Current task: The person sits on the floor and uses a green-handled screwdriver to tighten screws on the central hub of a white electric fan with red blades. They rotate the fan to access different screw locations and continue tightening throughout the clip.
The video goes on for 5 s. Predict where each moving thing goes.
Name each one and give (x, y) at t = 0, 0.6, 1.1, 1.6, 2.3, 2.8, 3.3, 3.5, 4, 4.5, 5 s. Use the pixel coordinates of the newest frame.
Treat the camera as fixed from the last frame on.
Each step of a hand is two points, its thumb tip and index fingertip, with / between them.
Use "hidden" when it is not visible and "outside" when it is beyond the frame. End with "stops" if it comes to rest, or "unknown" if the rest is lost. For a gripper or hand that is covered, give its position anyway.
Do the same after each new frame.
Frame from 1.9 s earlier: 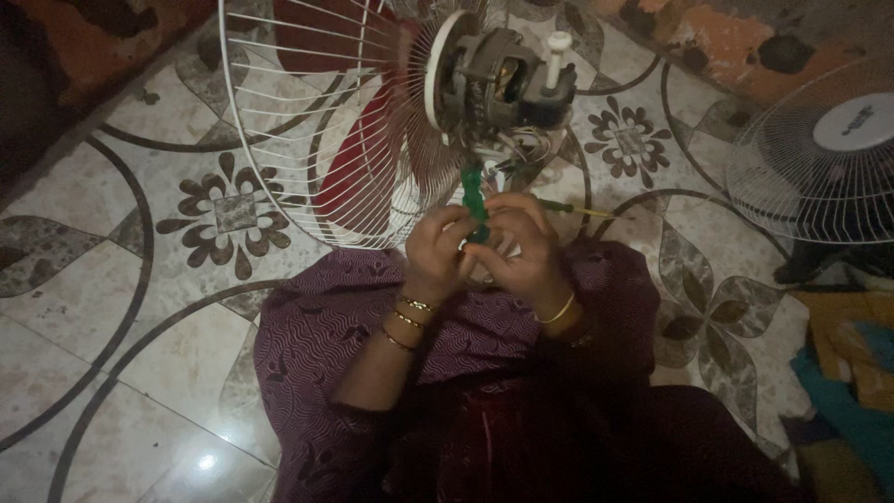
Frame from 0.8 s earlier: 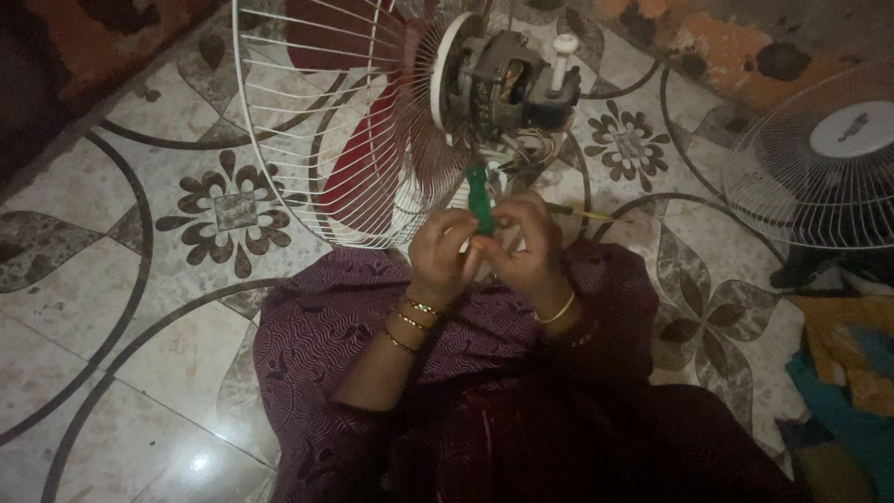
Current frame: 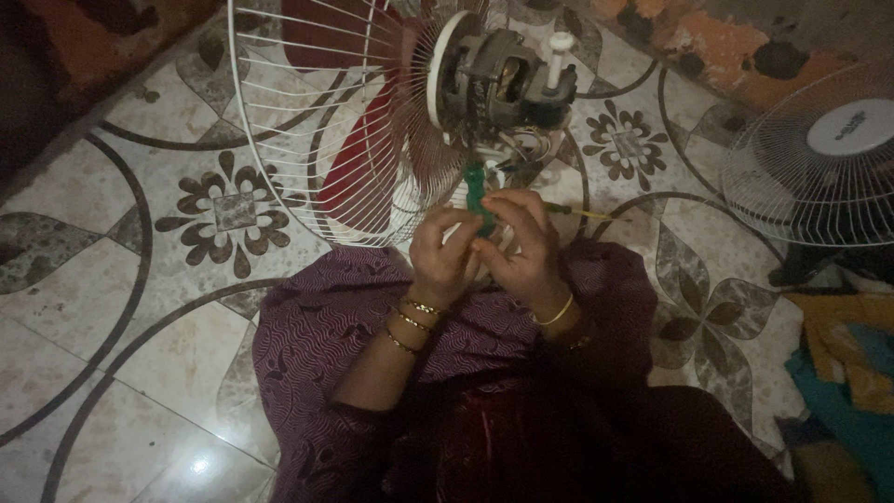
green-handled screwdriver: (475, 186) (476, 184) (472, 159) (479, 157) (538, 160) (650, 162) (654, 166) (657, 155) (650, 168) (663, 166) (569, 164)
white electric fan with red blades: (446, 91) (446, 91) (446, 91) (446, 91) (446, 91) (417, 90) (400, 86) (402, 88) (434, 90) (430, 95) (414, 94)
left hand: (484, 232)/(478, 217) (475, 234)/(473, 214) (485, 228)/(479, 212) (479, 227)/(485, 208) (509, 240)/(487, 208) (489, 270)/(498, 246) (468, 270)/(468, 257) (465, 273)/(467, 254) (494, 186)/(474, 163) (513, 175)/(487, 151) (486, 168)/(474, 164)
right hand: (469, 239)/(488, 200) (472, 232)/(483, 192) (456, 233)/(469, 186) (492, 214)/(472, 186) (540, 172)/(557, 158) (698, 189)/(704, 169) (696, 197)/(697, 180) (697, 182)/(700, 166) (655, 182)/(709, 165) (698, 170)/(725, 156) (561, 176)/(589, 154)

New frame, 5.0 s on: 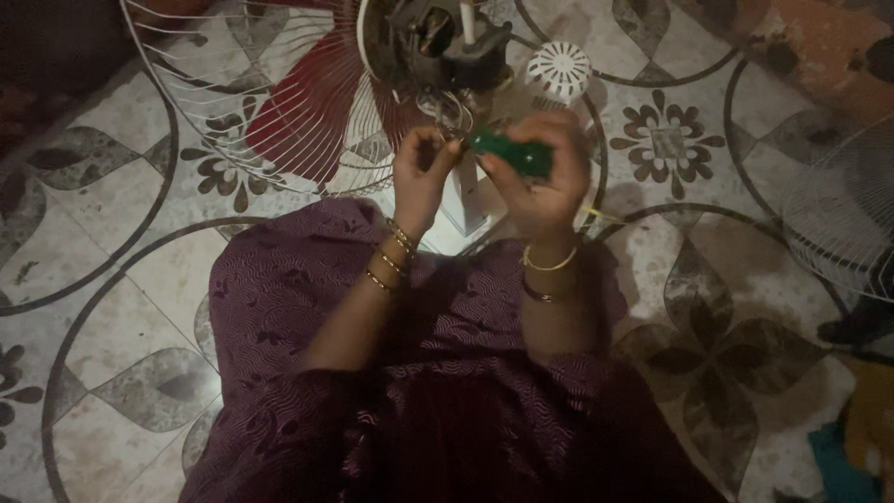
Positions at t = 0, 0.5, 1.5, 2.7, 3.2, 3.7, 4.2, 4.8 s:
green-handled screwdriver: (494, 145) (566, 143) (583, 163) (585, 167) (568, 174) (562, 142) (548, 153) (547, 158)
left hand: (456, 147)/(446, 141) (451, 157)/(443, 146) (457, 170)/(451, 149) (435, 164)/(435, 154) (437, 168)/(436, 157) (430, 168)/(424, 150) (415, 138)/(449, 144) (429, 142)/(427, 135)
right hand: (484, 157)/(518, 138) (612, 162)/(634, 133) (621, 186)/(656, 163) (629, 203)/(655, 186) (637, 186)/(656, 163) (593, 153)/(628, 136) (576, 164)/(601, 146) (594, 173)/(618, 159)

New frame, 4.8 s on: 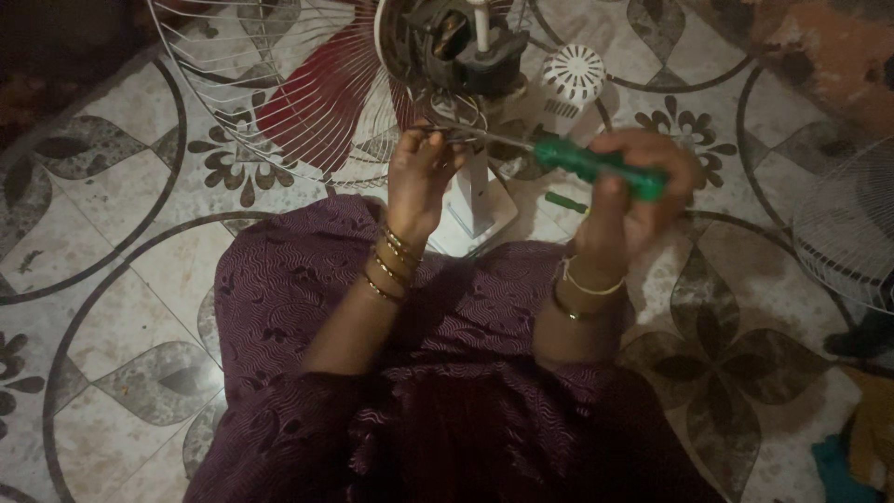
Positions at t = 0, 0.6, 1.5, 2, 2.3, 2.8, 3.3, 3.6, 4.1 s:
green-handled screwdriver: (559, 154) (567, 156) (547, 161) (609, 164) (589, 155) (549, 161) (547, 164) (533, 169) (526, 164)
left hand: (435, 137)/(433, 129) (437, 145)/(432, 119) (483, 164)/(478, 122) (469, 172)/(471, 141) (465, 161)/(464, 135) (474, 183)/(477, 159) (495, 184)/(493, 151) (507, 167)/(526, 151) (540, 278)/(536, 205)
right hand: (606, 170)/(632, 156) (616, 172)/(644, 157) (557, 187)/(589, 171) (646, 207)/(677, 191) (618, 189)/(643, 171) (560, 198)/(599, 192) (559, 205)/(576, 210) (558, 232)/(556, 237) (568, 246)/(553, 184)

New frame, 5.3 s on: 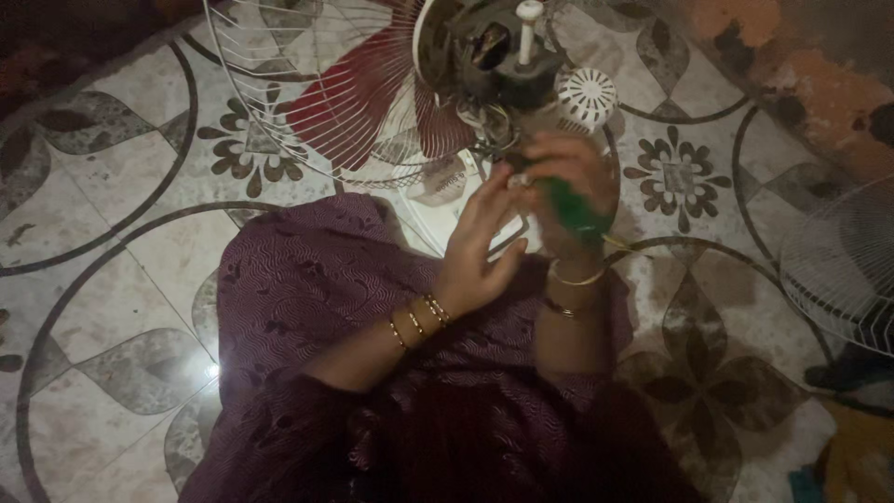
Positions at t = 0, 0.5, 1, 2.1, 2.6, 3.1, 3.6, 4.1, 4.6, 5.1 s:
green-handled screwdriver: (550, 187) (667, 204) (541, 134) (484, 185) (574, 188) (527, 189) (530, 175) (556, 223) (525, 232) (545, 262)
left hand: (517, 245)/(513, 189) (513, 191)/(488, 152) (509, 177)/(469, 139) (452, 181)/(435, 163) (475, 204)/(410, 171) (490, 198)/(467, 138) (489, 230)/(482, 183) (523, 296)/(529, 237) (522, 332)/(538, 234) (517, 342)/(549, 269)
right hand: (512, 185)/(527, 175) (677, 187)/(681, 179) (527, 122)/(532, 118) (460, 179)/(457, 170) (578, 192)/(600, 190) (502, 216)/(524, 202) (520, 211)/(539, 148) (540, 270)/(558, 214) (506, 273)/(536, 233) (544, 314)/(602, 302)

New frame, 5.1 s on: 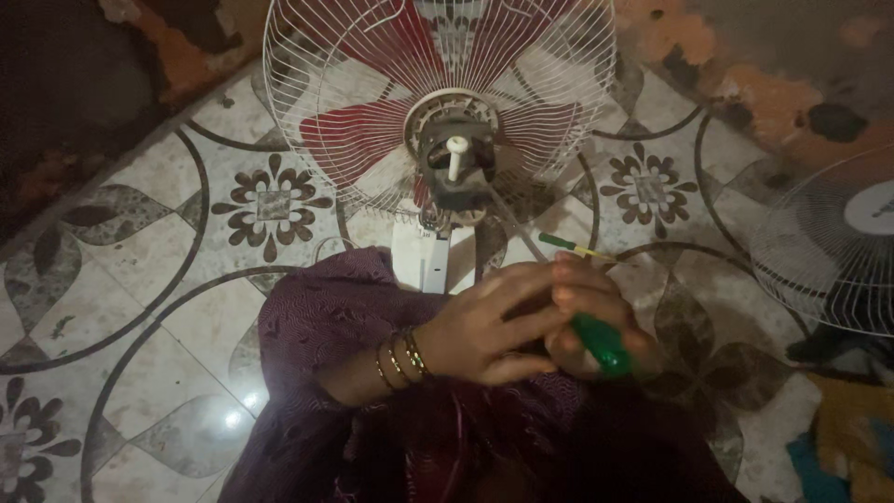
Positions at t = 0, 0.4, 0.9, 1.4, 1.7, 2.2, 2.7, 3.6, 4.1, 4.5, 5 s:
green-handled screwdriver: (566, 300) (533, 254) (503, 219) (488, 232) (488, 233) (500, 212) (490, 200) (475, 219) (485, 230) (483, 226) (483, 220)
left hand: (550, 370)/(570, 305) (523, 324)/(527, 260) (516, 305)/(498, 222) (491, 264)/(486, 220) (494, 267)/(494, 233) (489, 213)/(490, 179) (474, 199)/(485, 161) (472, 210)/(483, 169) (477, 209)/(488, 173) (480, 216)/(491, 179) (487, 214)/(492, 179)
right hand: (573, 345)/(621, 332) (528, 285)/(582, 275) (532, 284)/(534, 225) (501, 306)/(505, 256) (480, 299)/(517, 251) (493, 250)/(539, 213) (474, 235)/(516, 199) (464, 273)/(487, 228) (466, 275)/(487, 233) (490, 269)/(491, 239) (495, 283)/(498, 244)

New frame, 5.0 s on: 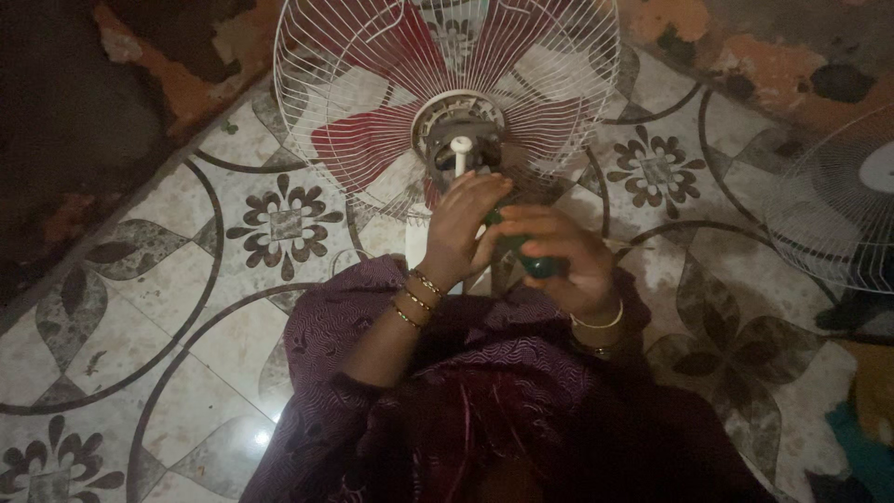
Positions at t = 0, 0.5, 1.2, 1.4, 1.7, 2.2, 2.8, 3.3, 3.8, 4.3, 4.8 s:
green-handled screwdriver: (503, 224) (504, 220) (500, 215) (503, 221) (569, 259) (549, 202) (535, 193) (533, 196) (548, 210) (543, 233) (538, 219)
left hand: (505, 218)/(507, 183) (501, 224)/(506, 185) (500, 224)/(502, 185) (500, 223)/(504, 184) (475, 208)/(474, 189) (459, 206)/(455, 188) (458, 212)/(452, 193) stops
right hand: (521, 283)/(522, 245) (533, 271)/(535, 238) (512, 290)/(539, 236) (505, 258)/(510, 228) (573, 305)/(611, 276) (551, 232)/(582, 197) (562, 243)/(574, 192) (562, 235)/(586, 198) (574, 260)/(614, 241) (556, 276)/(581, 245) (555, 255)/(562, 224)

